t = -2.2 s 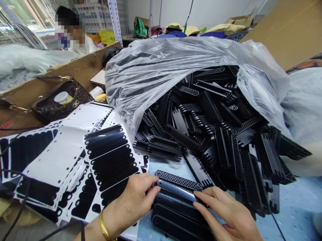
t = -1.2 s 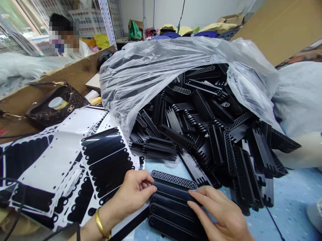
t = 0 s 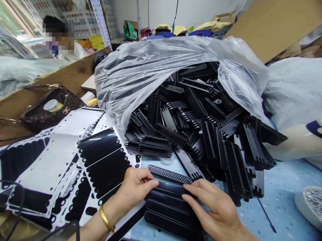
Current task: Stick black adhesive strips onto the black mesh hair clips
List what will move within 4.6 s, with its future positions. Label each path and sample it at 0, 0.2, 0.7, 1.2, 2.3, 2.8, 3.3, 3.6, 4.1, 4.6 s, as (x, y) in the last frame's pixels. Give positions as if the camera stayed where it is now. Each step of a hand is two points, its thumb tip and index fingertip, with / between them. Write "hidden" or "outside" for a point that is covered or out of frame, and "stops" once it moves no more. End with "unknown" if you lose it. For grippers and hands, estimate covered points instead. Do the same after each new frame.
black hair clip with glossy strip: (169, 186) (170, 186) (172, 188) (172, 188) (174, 197) (171, 197) (171, 189) stops
left hand: (158, 181)/(155, 188) (156, 179)/(155, 189) (157, 179)/(155, 189) (156, 180)/(154, 189) (156, 181)/(156, 188) (154, 177)/(152, 188) (165, 197)/(151, 194) (165, 200)/(160, 194) (163, 190)/(154, 198) (152, 189)/(149, 201)
right hand: (188, 190)/(181, 187) (187, 191)/(181, 188) (187, 195)/(182, 189) (190, 195)/(182, 189) (204, 193)/(196, 201) (191, 190)/(196, 206) (188, 206)/(188, 203) (187, 208)/(187, 207) (187, 208)/(187, 210) (188, 208)/(187, 204)

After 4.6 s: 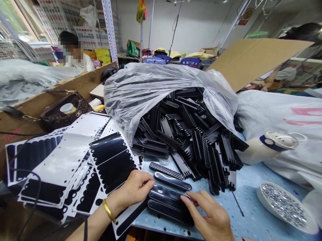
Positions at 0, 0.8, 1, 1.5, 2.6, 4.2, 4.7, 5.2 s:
black hair clip with glossy strip: (170, 193) (161, 189) (161, 190) (155, 189) (171, 196) (167, 192) stops
left hand: (154, 181)/(151, 192) (157, 186)/(158, 193) (156, 186)/(157, 193) (149, 184)/(154, 190) (155, 186)/(156, 192) (104, 192)/(104, 178) (97, 179)/(98, 173) (108, 221)/(110, 232)
right hand: (182, 194)/(181, 194) (164, 182)/(167, 196) (166, 178)/(168, 192) (157, 183)/(158, 190) (191, 198)/(191, 203) unknown

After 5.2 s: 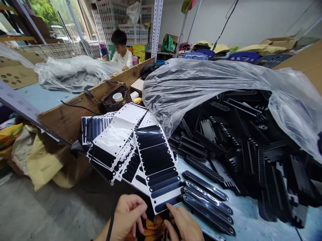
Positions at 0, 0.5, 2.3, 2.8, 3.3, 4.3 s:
white sheet of black adhesive strips: (157, 164) (154, 170) (148, 158) stops
black adhesive strip: hidden (162, 211) hidden hidden (218, 185) (220, 182)
left hand: (149, 198)/(146, 208) (152, 206)/(150, 212) (135, 170)/(133, 173) (200, 179)/(190, 191) (203, 169)/(197, 179) (195, 172)/(186, 176)

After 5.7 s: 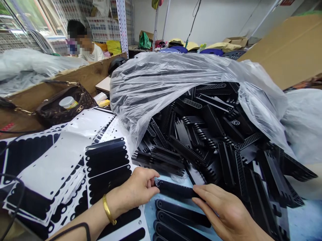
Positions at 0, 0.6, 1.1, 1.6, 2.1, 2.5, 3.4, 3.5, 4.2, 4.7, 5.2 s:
black adhesive strip: (176, 189) (174, 187) (174, 187) (173, 187) (173, 187) (173, 188) (173, 189) (174, 189) (175, 191) (175, 191) (176, 196)
black mesh hair clip: (176, 191) (174, 190) (174, 190) (173, 190) (173, 190) (173, 190) (173, 191) (173, 191) (175, 193) (175, 193) (176, 198)
left hand: (156, 190)/(161, 185) (155, 189)/(160, 187) (156, 189)/(158, 187) (157, 188)/(159, 187) (156, 187)/(160, 184) (158, 179)/(157, 185) (158, 178)/(159, 185) (158, 179)/(158, 186) (162, 188)/(162, 193) (162, 185)/(163, 196) (163, 184)/(164, 195)
right hand: (199, 195)/(190, 192) (193, 190)/(186, 193) (190, 191)/(187, 197) (190, 191)/(190, 201) (192, 189)/(190, 200) (193, 190)/(188, 199) (193, 191)/(189, 198) (193, 191)/(189, 199) (194, 192)/(189, 200) (194, 194)/(192, 204) (197, 203)/(191, 210)

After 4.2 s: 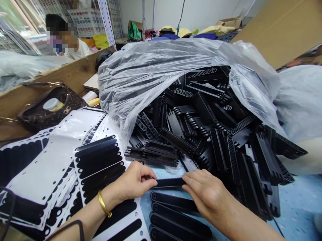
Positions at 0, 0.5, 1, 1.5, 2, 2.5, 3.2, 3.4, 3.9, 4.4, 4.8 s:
black adhesive strip: (169, 182) (169, 182) (170, 187) (170, 187) (170, 188) (170, 188) (174, 189) (175, 188) (171, 187) hidden hidden
black mesh hair clip: (169, 183) (169, 184) (170, 188) (170, 189) (170, 189) (170, 189) (174, 190) (175, 189) (171, 189) (182, 195) (175, 193)
black hair clip with glossy strip: (170, 238) (170, 238) (170, 238) (170, 238) (170, 238) (170, 238) (170, 238) (170, 238) (170, 238) (170, 238) outside
left hand: (156, 180)/(156, 186) (156, 178)/(158, 187) (157, 177)/(159, 186) (157, 178)/(159, 187) (157, 177)/(159, 187) (157, 178)/(159, 186) (156, 178)/(160, 187) (157, 178)/(159, 187) (156, 181)/(157, 192) (181, 188)/(166, 183) (175, 210)/(171, 194)
right hand: (187, 181)/(183, 189) (187, 183)/(186, 193) (190, 191)/(185, 198) (190, 191)/(186, 199) (189, 192)/(184, 196) (190, 195)/(186, 200) (201, 194)/(191, 190) (222, 205)/(213, 201) (189, 185)/(195, 200) (195, 190)/(199, 207) (185, 186)/(189, 196)

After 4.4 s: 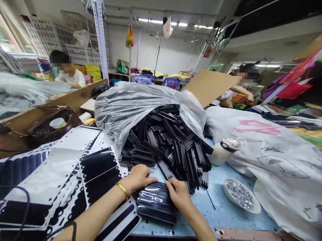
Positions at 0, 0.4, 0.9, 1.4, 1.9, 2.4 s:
black mesh hair clip: (157, 185) (153, 183) (151, 183) (154, 177) (156, 182) (156, 185)
black hair clip with glossy strip: (156, 191) (154, 191) (150, 190) (152, 184) (153, 188) (153, 192)
black hair clip with glossy strip: (155, 198) (154, 199) (148, 196) (151, 193) (150, 201) (153, 204)
black hair clip with glossy strip: (155, 206) (155, 207) (147, 201) (150, 200) (150, 210) (147, 208)
black hair clip with glossy strip: (156, 215) (155, 215) (147, 207) (149, 207) (145, 213) (143, 212)
left hand: (157, 180)/(148, 180) (153, 190)/(150, 184) (146, 217)/(153, 175) outside/(153, 225) (149, 201)/(143, 208) (150, 203)/(142, 203)
right hand: (165, 178)/(168, 191) (159, 178)/(162, 187) (147, 209)/(149, 179) (157, 189)/(156, 173) (149, 191)/(156, 187) (151, 191)/(154, 189)

